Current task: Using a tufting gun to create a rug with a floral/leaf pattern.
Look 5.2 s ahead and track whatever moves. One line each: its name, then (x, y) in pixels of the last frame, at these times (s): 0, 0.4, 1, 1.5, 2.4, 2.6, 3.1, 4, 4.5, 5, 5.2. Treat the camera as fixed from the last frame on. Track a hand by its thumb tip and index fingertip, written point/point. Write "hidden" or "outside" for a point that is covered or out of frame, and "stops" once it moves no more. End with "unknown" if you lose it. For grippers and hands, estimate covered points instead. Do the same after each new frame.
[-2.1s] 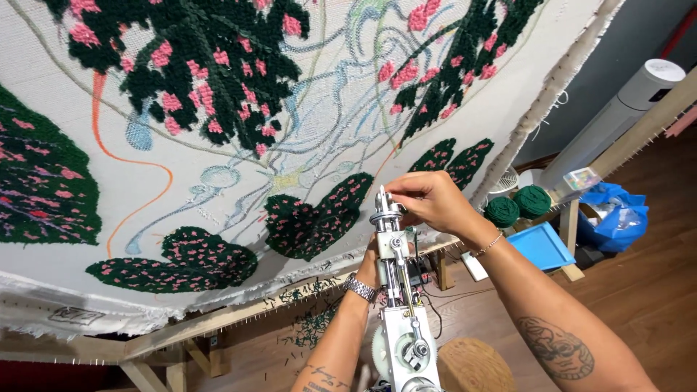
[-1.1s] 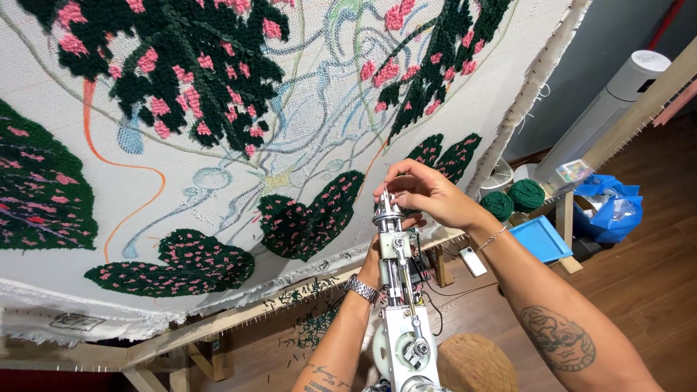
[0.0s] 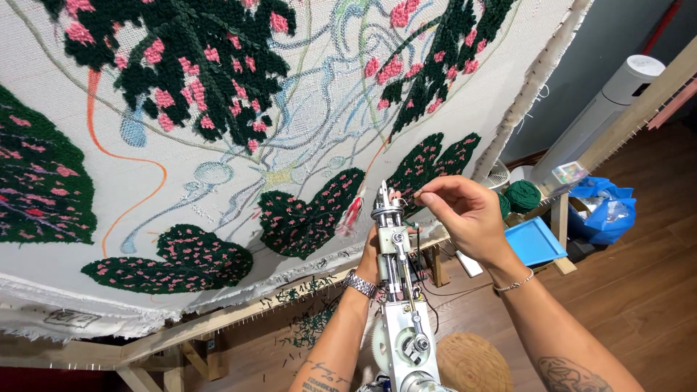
dark green yarn strand: (407, 200) (412, 207) (412, 215) (408, 204) (395, 193) hidden hidden (430, 211) (432, 227) (436, 217) (423, 236)
yarn threader with red and white tassel: (351, 216) (372, 199) (374, 209) (374, 211) (372, 203) (374, 199) (375, 227) (437, 227) (438, 279) (452, 271) (468, 231)
left hand: (386, 221)/(394, 200) (385, 219)/(400, 204) (387, 221)/(405, 207) (385, 225)/(403, 228) (388, 226)/(402, 230) (387, 226)/(402, 229) (399, 225)/(418, 216) (396, 228)/(413, 220) (415, 232)/(419, 223) (416, 233)/(418, 228) (400, 231)/(403, 227)
right hand: (427, 199)/(424, 189) (429, 205)/(425, 197) (434, 193)/(432, 185) (419, 203)/(417, 191) (405, 191)/(403, 180) (397, 198)/(392, 186) (400, 192)/(385, 189) (459, 223)/(459, 225) (446, 238)/(440, 243) (474, 200)/(465, 201) (493, 176)/(484, 170)

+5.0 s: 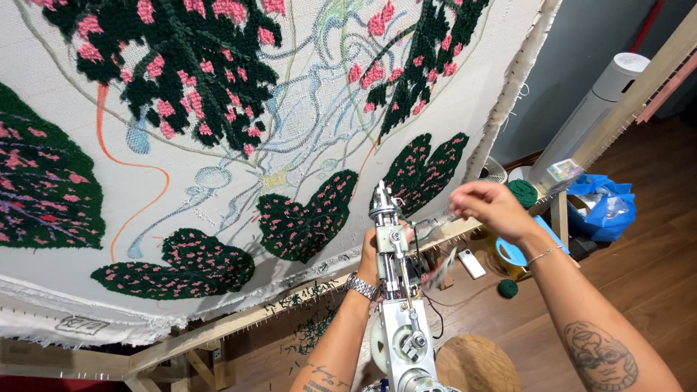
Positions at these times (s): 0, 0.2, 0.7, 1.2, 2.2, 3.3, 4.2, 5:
white and blue tufting gun: (402, 309) (393, 310) (376, 309) (355, 314) (359, 303) (429, 224) stops
dark green yarn strand: (425, 218) (412, 236) (372, 228) (351, 240) (352, 224) (428, 183) (432, 189) (432, 190)
yarn threader with red and white tassel: (441, 269) (458, 231) (395, 219) (332, 206) hidden hidden hidden hidden
left hand: (405, 233)/(408, 228) (390, 232)/(393, 228) (373, 237)/(360, 227) (350, 245)/(337, 238) (348, 232)/(335, 226) (355, 201)/(326, 199) stops
right hand: (459, 199)/(452, 201) (479, 177)/(471, 172) (424, 164)/(421, 166) (342, 173)/(345, 173) (372, 236)/(371, 242) (520, 227)/(515, 230) (554, 245)/(551, 250) (551, 249)/(549, 254)

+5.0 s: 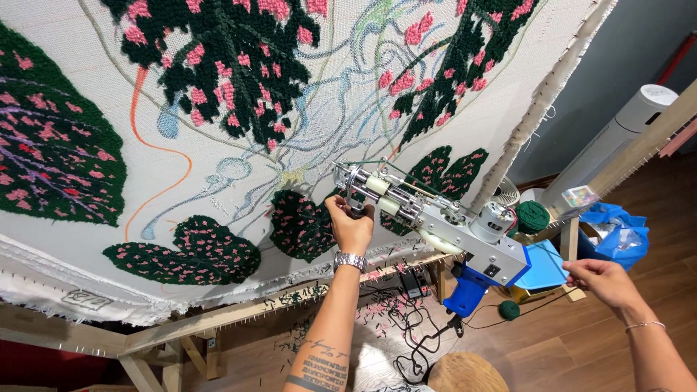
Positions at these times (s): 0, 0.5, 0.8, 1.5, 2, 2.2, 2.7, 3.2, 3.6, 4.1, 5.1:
white and blue tufting gun: (449, 231) (469, 221) (472, 217) (529, 210) (530, 200) (528, 197) (501, 190) (479, 184) (485, 184) (503, 183) (548, 198)
dark green yarn strand: (446, 197) (379, 160) (377, 160) (447, 229) (439, 229) (436, 228) (432, 224) (421, 225) hidden hidden (469, 216)
left hand: (370, 205)/(344, 201) (388, 207)/(375, 202) (393, 202)/(387, 198) (453, 185)/(449, 176) (455, 172)/(453, 168) (454, 172)/(454, 169) (440, 162)/(440, 161) (433, 158)/(429, 163) (435, 152)/(431, 162) (447, 156)/(440, 142) (476, 176)/(471, 175)
right hand: (564, 265)/(561, 270) (535, 265)/(496, 237) (521, 288)/(491, 262) (559, 263)/(550, 251) (553, 249)/(544, 239) (554, 245)/(548, 235) (516, 231)/(513, 223) (484, 229)/(488, 240) (490, 227)/(489, 237) (516, 227)/(511, 220) (578, 254)/(560, 237)

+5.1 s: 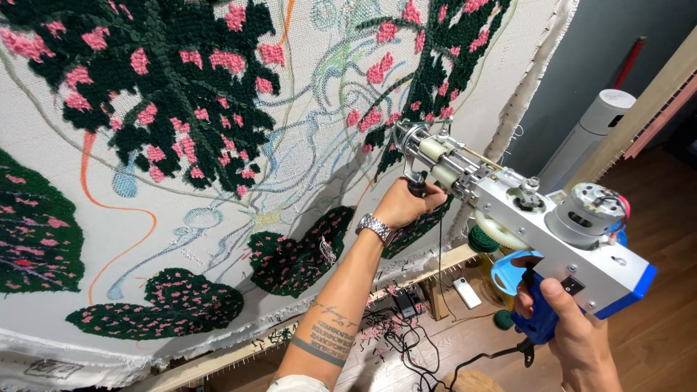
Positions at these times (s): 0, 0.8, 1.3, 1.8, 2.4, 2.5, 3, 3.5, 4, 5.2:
white and blue tufting gun: (514, 220) (494, 222) (462, 207) (458, 205) (477, 204) (486, 209) (519, 221) (498, 219) (501, 227) (450, 212)
dark green yarn strand: (441, 242) (432, 250) (421, 260) (425, 254) (430, 246) (437, 242) (427, 246) (433, 245) (422, 250) (412, 256)
left hand: (445, 199)/(440, 197) (436, 215)/(432, 211) (419, 190)/(416, 188) (413, 181)/(414, 176) (425, 182)/(425, 174) (428, 188)/(429, 181) (451, 198)/(445, 198) (442, 207)/(438, 207) (445, 211)/(442, 212) (410, 187)/(404, 192)
right hand: (546, 281)/(529, 260) (523, 276)/(513, 266) (477, 256)/(472, 253) (471, 253)/(465, 255) (496, 256)/(493, 255) (510, 263)/(504, 252) (554, 278)/(536, 266) (531, 273)/(524, 260) (535, 279)/(523, 270) (463, 258)/(455, 262)

